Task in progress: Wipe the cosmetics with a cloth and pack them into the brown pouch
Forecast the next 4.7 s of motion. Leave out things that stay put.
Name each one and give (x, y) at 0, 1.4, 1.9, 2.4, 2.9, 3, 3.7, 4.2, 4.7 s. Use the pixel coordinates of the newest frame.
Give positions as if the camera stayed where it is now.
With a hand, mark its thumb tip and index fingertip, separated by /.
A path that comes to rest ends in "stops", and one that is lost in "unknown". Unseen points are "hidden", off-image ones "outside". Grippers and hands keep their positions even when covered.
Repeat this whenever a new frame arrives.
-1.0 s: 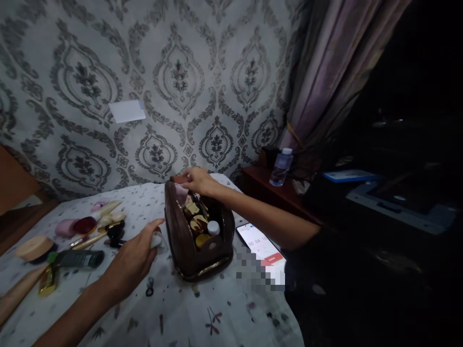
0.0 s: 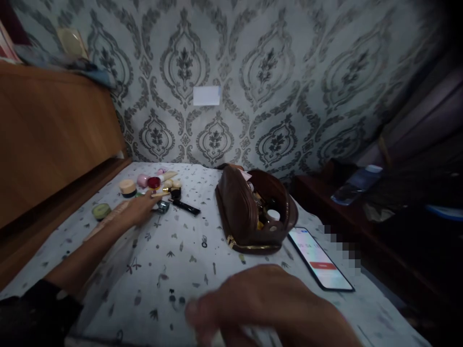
dark green bottle with green cap: (159, 206) (172, 236) (171, 239) (177, 233) (178, 233) (180, 229) (190, 219) (188, 221) (187, 224)
small white cloth: hidden (161, 235) (158, 223) (167, 213) (169, 212) (168, 216) (178, 230) (179, 232) (169, 241)
left hand: (150, 206)/(161, 197) (161, 243)/(164, 238) (166, 218)/(160, 221) (172, 213)/(167, 220) (173, 214)/(179, 219) (175, 216)/(180, 221) (184, 242)/(183, 212) (185, 241)/(181, 230) (173, 248)/(175, 235)

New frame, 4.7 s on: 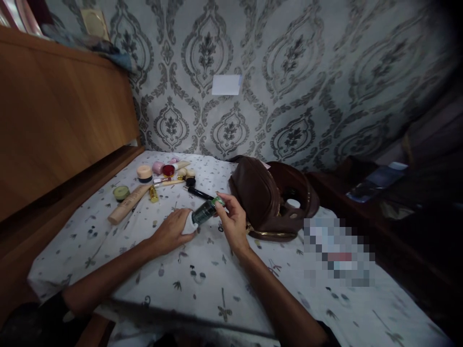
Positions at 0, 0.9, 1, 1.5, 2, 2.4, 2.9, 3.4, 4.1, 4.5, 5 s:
dark green bottle with green cap: (207, 210) (192, 209) (191, 210) (190, 211) (193, 210) (196, 209) (197, 208) (198, 211) (192, 210) (202, 212) (204, 216)
small white cloth: (190, 225) (172, 197) (168, 196) (201, 220) (180, 207) (178, 205) (205, 219) (187, 211) (171, 194) (190, 210) (198, 223)
left hand: (194, 231)/(195, 220) (175, 191)/(176, 196) (172, 193)/(173, 191) (204, 229)/(206, 214) (184, 214)/(183, 204) (181, 212)/(180, 200) (203, 224)/(207, 207) (192, 219)/(189, 208) (176, 187)/(176, 197) (194, 212)/(198, 200) (198, 221)/(210, 207)
right hand: (216, 201)/(217, 197) (203, 213)/(205, 223) (203, 214)/(206, 221) (203, 219)/(206, 221) (204, 209)/(208, 218) (204, 214)/(206, 215) (207, 215)/(206, 215) (210, 208)/(209, 217) (198, 223)/(198, 208) (203, 212)/(200, 210) (205, 210)/(201, 215)

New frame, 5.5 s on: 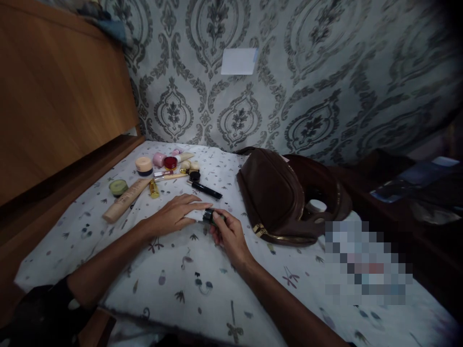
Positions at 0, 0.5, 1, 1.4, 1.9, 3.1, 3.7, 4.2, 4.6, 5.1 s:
dark green bottle with green cap: (204, 214) (204, 214) (205, 213) (204, 213) (203, 215) (255, 206) (406, 166) (295, 172) hidden hidden
small white cloth: (195, 215) (191, 209) (193, 213) (207, 221) (185, 210) (204, 173) hidden hidden hidden hidden
left hand: (200, 218)/(213, 204) (195, 201)/(205, 204) (199, 214)/(206, 203) (211, 223)/(221, 210) (186, 218)/(198, 203) (214, 170)/(207, 170) (282, 195)/(300, 190) (279, 197)/(293, 192) (275, 199)/(291, 192) (270, 201)/(294, 192)
right hand: (212, 211)/(207, 210) (212, 212)/(207, 211) (214, 212)/(217, 214) (212, 217)/(217, 218) (213, 212)/(216, 216) (308, 210)/(287, 206) (438, 158)/(427, 151) (297, 170)/(292, 161) (290, 176)/(280, 168) (294, 156)/(288, 157)

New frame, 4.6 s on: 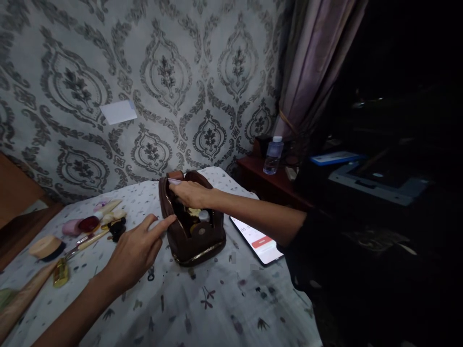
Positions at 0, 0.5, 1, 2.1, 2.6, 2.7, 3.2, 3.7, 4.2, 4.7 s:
slim beige cosmetic tube: (93, 240) (93, 240) (93, 240) (93, 240) (93, 240) (93, 240) (93, 240) (98, 249) (90, 257) (90, 257)
left hand: (155, 233)/(173, 217) (154, 236)/(175, 216) (155, 236)/(177, 215) (140, 253)/(159, 225) (99, 274)/(112, 255) (93, 273)/(106, 255) (77, 247)/(88, 233) (84, 256)/(98, 246) (48, 263)/(63, 245) (89, 263)/(107, 248)
right hand: (179, 198)/(172, 194) (176, 181)/(176, 181) (171, 184)/(169, 182) (172, 172)/(170, 175) unknown

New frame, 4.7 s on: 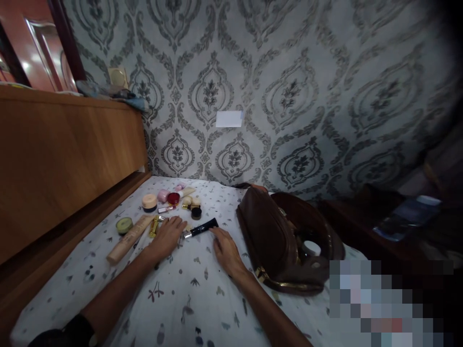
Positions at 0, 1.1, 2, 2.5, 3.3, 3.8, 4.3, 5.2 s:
small white cloth: hidden hidden hidden (165, 260) (200, 273) (180, 247) (170, 243) hidden
pale yellow cream tube with white cap: (187, 192) (188, 192) (190, 231) (184, 260) (186, 264) (188, 266) (184, 263) (184, 259)
left hand: (176, 231)/(187, 226) (184, 194)/(182, 189) (184, 245)/(179, 244) (166, 259)/(167, 262) (203, 275)/(203, 273) (185, 245)/(182, 252) (176, 237)/(170, 245) unknown
right hand: (217, 241)/(208, 230) (216, 242)/(207, 236) (201, 246)/(196, 232) (191, 259)/(185, 255) (197, 279)/(197, 271) (195, 278)/(194, 267) (195, 277)/(194, 264) (197, 277)/(195, 262)

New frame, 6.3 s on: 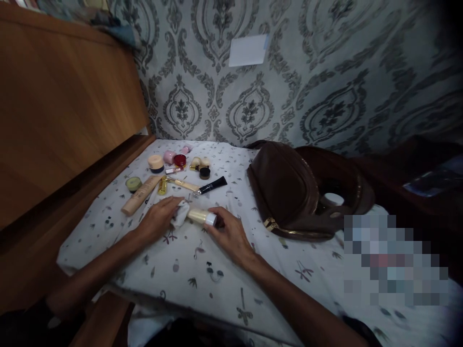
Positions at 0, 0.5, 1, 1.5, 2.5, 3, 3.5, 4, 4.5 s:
small white cloth: (180, 214) (200, 222) (181, 220) (203, 213) (208, 224) (174, 211) (197, 195) (184, 192) (197, 213)
pale yellow cream tube with white cap: (199, 217) (205, 218) (200, 213) (204, 223) (199, 219) (196, 216) (205, 211) (203, 198) (210, 196)
left hand: (178, 207)/(187, 200) (195, 223)/(203, 211) (184, 207)/(189, 202) (196, 217)/(203, 206) (200, 235)/(203, 237) (172, 215)/(169, 217) (197, 212)/(198, 212) (187, 186)/(184, 180) (214, 217)/(210, 208)
right hand: (207, 224)/(206, 214) (207, 220)/(205, 219) (208, 221)/(208, 205) (204, 227)/(205, 221) (207, 229)/(204, 218) (207, 219)/(209, 222) (213, 216)/(210, 220) (218, 214)/(211, 217) (210, 220)/(211, 224)

